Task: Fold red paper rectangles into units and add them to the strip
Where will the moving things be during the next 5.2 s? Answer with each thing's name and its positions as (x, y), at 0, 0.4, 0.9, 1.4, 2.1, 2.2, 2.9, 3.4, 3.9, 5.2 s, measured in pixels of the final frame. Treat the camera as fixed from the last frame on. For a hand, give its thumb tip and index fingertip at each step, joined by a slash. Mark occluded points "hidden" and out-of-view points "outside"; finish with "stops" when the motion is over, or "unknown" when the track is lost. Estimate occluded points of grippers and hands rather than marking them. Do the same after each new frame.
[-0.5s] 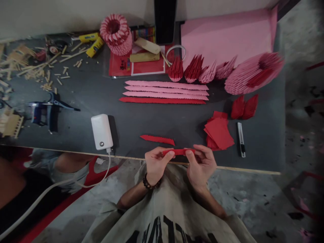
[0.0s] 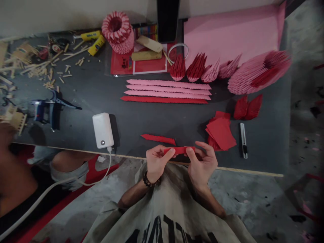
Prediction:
left hand: (175, 148)/(173, 152) (176, 150)/(173, 150) (176, 150)/(173, 149) (176, 157)/(174, 157) (178, 149)/(173, 148) (175, 148)/(170, 147) (174, 152)/(167, 141) (175, 161)/(176, 161) (175, 150)/(171, 151) (177, 151)/(174, 151)
right hand: (188, 148)/(196, 144) (188, 147)/(197, 143) (187, 146)/(197, 141) (179, 155)/(197, 136) (188, 150)/(189, 150) (184, 154)/(191, 149) (181, 154)/(181, 156) (176, 156)/(175, 161) (175, 155)/(175, 160) (178, 151)/(177, 157)

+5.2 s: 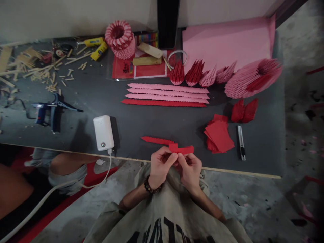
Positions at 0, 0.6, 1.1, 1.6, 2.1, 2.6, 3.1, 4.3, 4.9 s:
red paper rectangle: (180, 150) (180, 156) (180, 150) (180, 151) (179, 151) (179, 154) (177, 156) (175, 153) (173, 151)
left hand: (177, 153)/(174, 153) (177, 153)/(173, 161) (178, 154)/(174, 160) (180, 155)/(175, 162) (177, 153)/(177, 154) (174, 154)/(174, 155) (172, 156)/(165, 156) (173, 152)/(170, 151) (174, 151)/(176, 151)
right hand: (178, 153)/(177, 159) (190, 158)/(179, 157) (181, 154)/(182, 151) (181, 151)/(183, 154) (178, 153)/(184, 143) (177, 156)/(184, 142) (178, 157)/(178, 152) (179, 155)/(184, 144) (176, 154)/(178, 152)

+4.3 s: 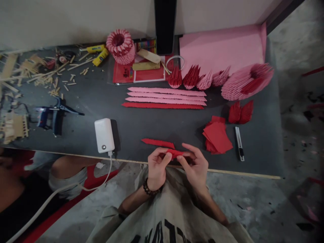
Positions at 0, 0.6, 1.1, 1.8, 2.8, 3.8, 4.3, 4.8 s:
left hand: (172, 153)/(169, 152) (173, 153)/(175, 152) (173, 151)/(175, 153) (173, 150)/(175, 151) (175, 152)/(174, 152) (178, 157)/(176, 153) (179, 158)/(179, 158) (177, 155)/(177, 156)
right hand: (178, 156)/(183, 145) (176, 155)/(177, 153) (176, 157)/(182, 152) (179, 157)/(176, 156) (176, 166)/(170, 164) (179, 155)/(179, 158) (180, 155)/(178, 156) (179, 151)/(176, 153)

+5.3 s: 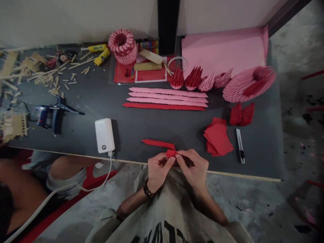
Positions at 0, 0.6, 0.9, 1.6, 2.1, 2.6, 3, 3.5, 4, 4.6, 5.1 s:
red paper rectangle: (172, 154) (172, 155) (171, 155) (178, 155) (177, 155) (176, 157) (176, 160) (174, 159) stops
right hand: (179, 155)/(176, 154) (180, 165)/(174, 164) (177, 163)/(176, 156) (175, 158)/(176, 160) (181, 158)/(181, 156) unknown

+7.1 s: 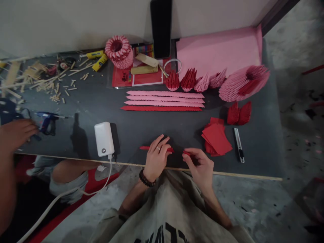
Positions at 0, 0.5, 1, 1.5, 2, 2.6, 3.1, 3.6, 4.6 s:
red paper rectangle: (187, 153) (180, 163) (177, 169) (178, 171) hidden hidden hidden hidden hidden
short red strip of folded units: (157, 148) (158, 164) (158, 164) (157, 163) (154, 158) (156, 156) (158, 146) (156, 137) (153, 132)
red paper rectangle: (218, 139) (218, 139) (218, 139) (218, 139) (218, 139) (218, 139) (218, 139) (219, 138) (178, 156)
left hand: (169, 149)/(172, 147) (172, 163)/(173, 163) unknown
right hand: (185, 155)/(185, 150) (180, 162)/(177, 161) (179, 170)/(175, 169) (177, 172)/(174, 171) (181, 169)/(173, 162) (177, 163)/(175, 162) (188, 155)/(187, 150) (217, 151)/(215, 143) (188, 159)/(188, 159)

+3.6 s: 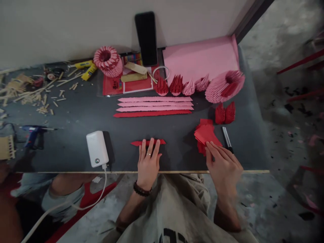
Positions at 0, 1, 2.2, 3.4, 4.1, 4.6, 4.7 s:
red paper rectangle: (209, 138) (173, 160) (174, 161) (177, 160) stops
left hand: (159, 154)/(160, 141) (173, 164)/(170, 163) (169, 161)/(167, 163) (168, 165)/(168, 166) (159, 161)/(162, 153) (171, 162)/(171, 165) (171, 161)/(170, 162)
right hand: (208, 150)/(206, 143) (181, 162)/(182, 161) (181, 159)/(184, 156) (174, 161)/(182, 144) (179, 162)/(180, 167) (172, 166)/(173, 168) (172, 166)/(172, 169)

